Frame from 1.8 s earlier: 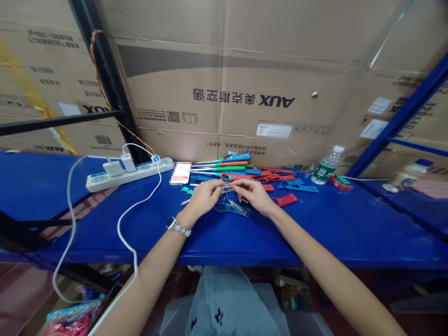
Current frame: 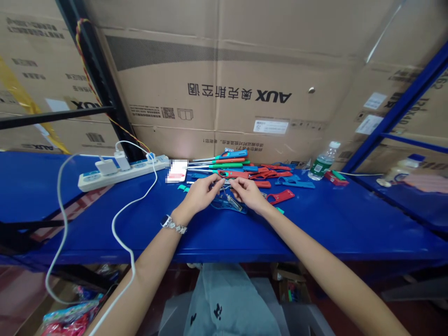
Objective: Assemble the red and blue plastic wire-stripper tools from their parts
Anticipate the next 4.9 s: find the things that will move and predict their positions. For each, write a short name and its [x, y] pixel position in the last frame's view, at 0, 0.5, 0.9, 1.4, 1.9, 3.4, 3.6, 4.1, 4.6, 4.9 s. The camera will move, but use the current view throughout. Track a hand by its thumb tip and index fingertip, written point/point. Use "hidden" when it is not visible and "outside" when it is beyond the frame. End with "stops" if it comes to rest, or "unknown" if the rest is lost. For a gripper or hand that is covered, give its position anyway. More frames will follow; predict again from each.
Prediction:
small metal part with white wire: [227, 182] [227, 182] [227, 182] [227, 185] [224, 184] [231, 192] [232, 191] [231, 192] [227, 195] [227, 193]
left hand: [225, 181]/[221, 189] [223, 179]/[219, 188] [223, 180]/[220, 189] [223, 180]/[218, 191] [221, 179]/[215, 192] [231, 196]/[229, 195] [231, 196]/[230, 195] [230, 197]/[229, 197] [221, 196]/[221, 198] [222, 195]/[220, 199]
right hand: [229, 180]/[235, 190] [232, 180]/[232, 185] [231, 183]/[230, 183] [229, 187]/[229, 186] [225, 203]/[228, 197] [233, 202]/[229, 198] [233, 201]/[230, 197] [234, 202]/[230, 197] [234, 206]/[232, 203] [233, 205]/[229, 202]

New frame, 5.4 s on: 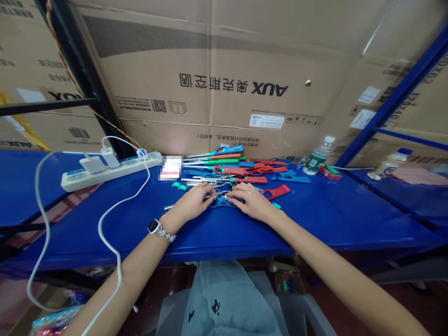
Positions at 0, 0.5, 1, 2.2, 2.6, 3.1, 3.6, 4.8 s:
silver metal tube: [169, 207] [169, 207] [169, 207] [169, 207] [169, 207] [169, 207] [165, 213] [173, 197]
right hand: [228, 201]/[224, 198] [228, 205]/[224, 203] [232, 208]/[222, 202] [232, 207]/[224, 198] [231, 206]/[226, 199] [232, 206]/[224, 199] [233, 202]/[225, 195] [232, 190]/[229, 191]

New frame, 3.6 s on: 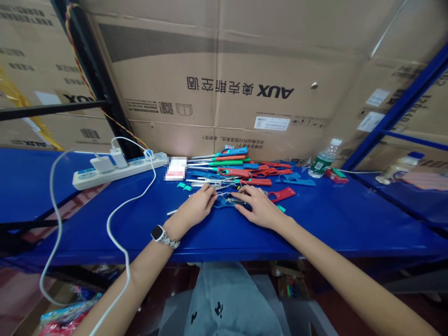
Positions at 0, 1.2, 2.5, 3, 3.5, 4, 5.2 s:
small metal part with white wire: [223, 194] [227, 191] [230, 199] [230, 201] stops
silver metal tube: [173, 212] [179, 198] [184, 193] [182, 196] [180, 199] [179, 201] [178, 203]
left hand: [216, 195]/[216, 200] [218, 199]/[218, 197] [228, 199]/[229, 201] [228, 198]/[228, 202] [225, 208]/[228, 205] [225, 210]/[226, 207] [226, 210]/[226, 210]
right hand: [237, 203]/[230, 196] [236, 191]/[233, 192] [232, 202]/[230, 202] [232, 204]/[232, 206] [233, 204]/[229, 205] [235, 207]/[229, 208] [235, 210]/[229, 211]

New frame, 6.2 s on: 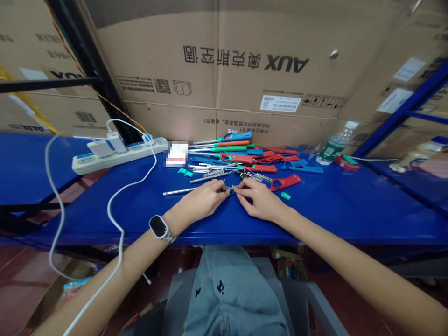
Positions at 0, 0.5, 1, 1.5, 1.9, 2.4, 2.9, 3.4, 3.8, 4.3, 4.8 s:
small metal part with white wire: [231, 189] [229, 188] [229, 188] [223, 187] [219, 189] [217, 188] [217, 188] [217, 188] [218, 189] [221, 188] [222, 187]
silver metal tube: [178, 191] [168, 193] [170, 194] [168, 195] [161, 201] hidden hidden hidden [160, 197] [163, 197] [165, 195]
left hand: [225, 198]/[229, 199] [223, 187]/[228, 188] [223, 186]/[225, 190] [220, 187]/[221, 189] [213, 188]/[216, 192] [213, 190]/[214, 194] [210, 189]/[212, 192] [209, 188]/[213, 191] [209, 189]/[209, 195] [216, 190]/[216, 192] [216, 187]/[214, 194]
right hand: [238, 195]/[230, 195] [238, 196]/[229, 195] [238, 197]/[232, 195] [227, 187]/[225, 188] stops

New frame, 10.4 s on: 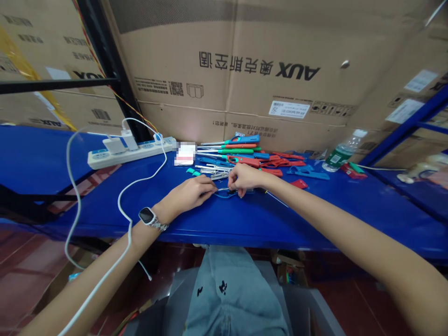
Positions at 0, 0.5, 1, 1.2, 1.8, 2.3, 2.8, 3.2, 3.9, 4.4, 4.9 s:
blue plastic half-shell with mechanism: [249, 190] [249, 191] [248, 191] [249, 191] [248, 192] [239, 193] [237, 192] [240, 191] [238, 191] stops
left hand: [215, 191]/[220, 194] [211, 192]/[214, 193] [209, 191]/[215, 191] [211, 191]/[214, 192] [210, 190]/[213, 193] [214, 195]/[216, 186] [217, 190]/[216, 192] [217, 190]/[215, 193] [207, 194]/[215, 189] [209, 190]/[213, 191] [212, 188]/[209, 188]
right hand: [231, 190]/[231, 190] [231, 190]/[231, 190] [231, 191]/[231, 190] [231, 191]/[231, 190] [232, 190]/[231, 190] [232, 191]/[232, 191] [237, 186]/[230, 183] [241, 186]/[242, 187] stops

